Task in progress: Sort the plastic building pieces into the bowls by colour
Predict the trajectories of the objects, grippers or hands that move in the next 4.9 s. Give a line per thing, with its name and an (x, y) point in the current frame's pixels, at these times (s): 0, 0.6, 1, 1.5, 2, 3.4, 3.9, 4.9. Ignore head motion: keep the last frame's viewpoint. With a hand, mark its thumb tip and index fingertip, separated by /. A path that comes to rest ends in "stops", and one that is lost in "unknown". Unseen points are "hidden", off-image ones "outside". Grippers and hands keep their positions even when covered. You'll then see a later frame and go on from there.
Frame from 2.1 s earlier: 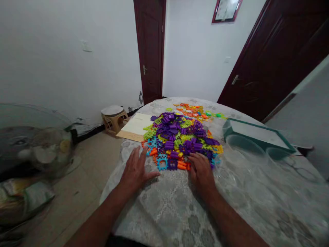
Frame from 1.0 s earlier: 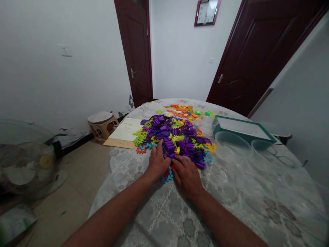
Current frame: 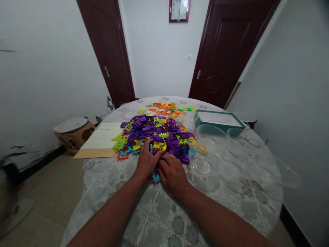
handful of mixed plastic pieces: hidden (149, 151) (145, 150) (149, 142) hidden (158, 147) (158, 148) (161, 148)
solid blue toothed piece: hidden hidden hidden (159, 132) hidden (206, 133) (235, 133) (247, 158)
orange ribbed piece: hidden hidden hidden (147, 150) hidden (153, 154) (153, 154) (156, 155)
purple ribbed piece: hidden hidden hidden (143, 138) hidden (152, 142) (153, 142) (155, 143)
left hand: (160, 150)/(154, 139) (151, 145)/(147, 139) (145, 142)/(140, 135) (146, 133)/(146, 131) unknown
right hand: (161, 170)/(158, 162) (163, 164)/(160, 156) (165, 163)/(161, 156) (165, 163)/(161, 155) (173, 162)/(166, 153) (212, 135)/(208, 134) (245, 137)/(239, 134) (243, 152)/(236, 144)

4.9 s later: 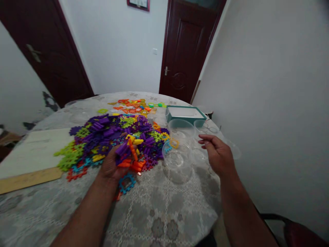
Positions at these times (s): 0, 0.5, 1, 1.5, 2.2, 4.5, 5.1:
handful of mixed plastic pieces: (130, 154) (132, 157) (133, 159) (125, 159) (128, 162) (135, 157) (132, 158)
solid blue toothed piece: (210, 147) (216, 156) (216, 156) (216, 156) (216, 156) (216, 156) hidden
small yellow ribbed piece: (138, 141) (145, 143) (150, 144) (179, 121) (181, 140) stops
blue toothed piece: hidden hidden hidden hidden (146, 146) (225, 141) (217, 155)
small yellow ribbed piece: (131, 139) (135, 141) (137, 142) (133, 140) (139, 148) (143, 147) (145, 147)
orange ribbed piece: (125, 163) (126, 168) (124, 166) (121, 163) (121, 172) (132, 167) (130, 169)
purple ribbed piece: (122, 150) (124, 153) (126, 160) (135, 207) stops
purple window square piece: hidden hidden (132, 167) (137, 194) stops
left hand: (124, 146)/(128, 140) (128, 147)/(133, 145) (132, 147)/(135, 144) (125, 146)/(127, 142) (128, 154)/(137, 147) (139, 154)/(139, 149) (139, 153)/(140, 146)
right hand: (206, 142)/(200, 136) (148, 153)/(138, 148) (151, 152)/(146, 154) (176, 130)/(173, 126) (149, 146)/(144, 144) (229, 144)/(224, 138) (220, 143)/(216, 139)

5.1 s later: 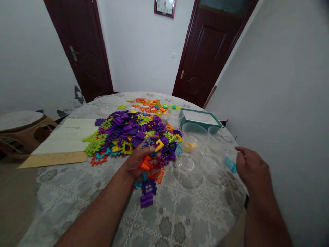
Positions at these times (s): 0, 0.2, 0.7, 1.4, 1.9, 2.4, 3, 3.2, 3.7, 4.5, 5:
handful of mixed plastic pieces: (149, 153) (150, 154) (150, 154) (150, 155) (149, 155) (151, 156) (150, 156) (151, 156) (154, 158) (154, 159) (153, 155)
small yellow ribbed piece: (159, 145) (160, 146) (157, 149) (167, 150) (194, 139) (192, 137) stops
purple toothed piece: hidden hidden hidden hidden (152, 142) (157, 143) (185, 126) (201, 109) (207, 119) hidden hidden
purple lattice piece: hidden hidden hidden hidden hidden hidden (151, 148) (152, 148) (157, 150) (158, 151) (189, 120)
right hand: (238, 153)/(234, 148) (202, 153)/(197, 146) (164, 147)/(159, 143) (170, 151)/(170, 148) (196, 133)/(193, 130) (169, 152)/(158, 151) (189, 129)/(183, 129) (203, 117)/(197, 112) (187, 142)/(180, 138) (166, 152)/(161, 146) (196, 123)/(194, 121)

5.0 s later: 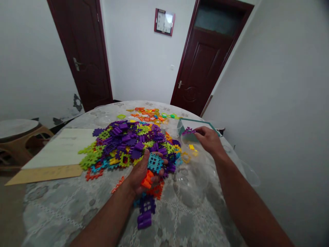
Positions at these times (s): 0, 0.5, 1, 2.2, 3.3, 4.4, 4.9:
blue lattice square piece: (155, 163) (155, 165) (155, 164) (161, 170) (179, 147) (235, 178) (235, 178)
blue toothed frame piece: hidden hidden hidden (153, 163) (153, 159) hidden (163, 163)
left hand: (150, 151)/(160, 156) (147, 151)/(158, 157) (144, 151)/(161, 158) (160, 164)/(159, 158) (158, 162)/(154, 154) unknown
right hand: (196, 134)/(194, 132) (189, 132)/(186, 131) (164, 163)/(157, 156) (169, 168)/(160, 164) (190, 147)/(188, 144) (249, 170)/(244, 164) (175, 174)/(169, 166)

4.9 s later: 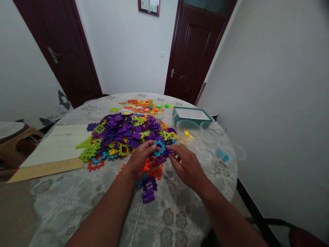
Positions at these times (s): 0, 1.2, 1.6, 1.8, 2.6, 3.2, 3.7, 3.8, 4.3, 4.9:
blue toothed frame piece: (159, 148) (235, 144) (231, 151) (228, 156) (228, 156) (228, 156) (228, 156) (228, 156) hidden hidden
orange ribbed piece: (147, 165) (143, 162) (144, 163) (146, 162) (197, 141) (207, 156) stops
purple ribbed piece: (148, 197) (148, 197) (148, 197) (148, 197) (148, 197) (148, 197) (142, 175) (142, 175) (147, 172) (147, 170)
purple window square piece: (150, 185) (150, 185) (150, 185) (150, 185) (150, 185) (150, 185) (143, 181) (143, 181) hidden hidden
handful of red, purple and orange pieces: hidden hidden hidden hidden hidden hidden (139, 166) (140, 167) (146, 165) (147, 162)
left hand: (158, 146)/(157, 145) (150, 141)/(154, 142) (145, 138)/(154, 143) (142, 137)/(153, 142) (132, 135)/(148, 138) (118, 133)/(127, 135) (138, 178)/(137, 156) (140, 189)/(137, 160) (150, 177)/(143, 156) (152, 173)/(147, 151)
right hand: (171, 156)/(164, 149) (241, 144)/(238, 142) (216, 151)/(211, 147) (169, 168)/(163, 159) (197, 147)/(196, 139) (173, 178)/(168, 170) (149, 176)/(144, 175) (150, 172)/(145, 169) (154, 167)/(152, 154) (154, 165)/(150, 157)

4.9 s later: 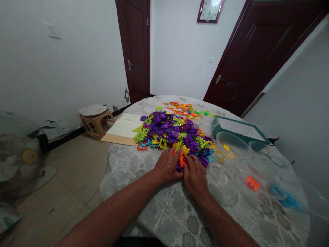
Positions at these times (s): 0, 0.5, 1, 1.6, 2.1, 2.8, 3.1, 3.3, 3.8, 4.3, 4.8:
blue toothed square frame: hidden hidden hidden hidden hidden (166, 199) (165, 199) (172, 187) (186, 162) (190, 163) (190, 163)
handful of red, purple and orange pieces: (180, 159) (181, 162) (182, 159) (180, 156) (179, 155) (173, 145) (176, 137) (176, 131) (180, 137) (186, 147) (187, 146)
orange ribbed piece: hidden hidden hidden hidden hidden (177, 142) (182, 132) (185, 127) (189, 135) (200, 145) (254, 157)
left hand: (184, 172)/(183, 150) (185, 173)/(184, 152) (182, 169)/(183, 150) (175, 164)/(182, 150) (177, 159)/(181, 150) (178, 146)/(176, 140) (182, 140)/(178, 133) (182, 135)/(176, 128) (184, 141)/(180, 138) (191, 152)/(191, 145) (191, 148)/(190, 144)
right hand: (187, 165)/(184, 156) (189, 165)/(183, 160) (188, 161)/(185, 153) (186, 156)/(186, 151) (189, 156)/(189, 149) (188, 158)/(185, 151) (164, 196)/(163, 186) (163, 190)/(162, 185) (190, 166)/(184, 155) (203, 153)/(199, 144) (256, 162)/(255, 151)

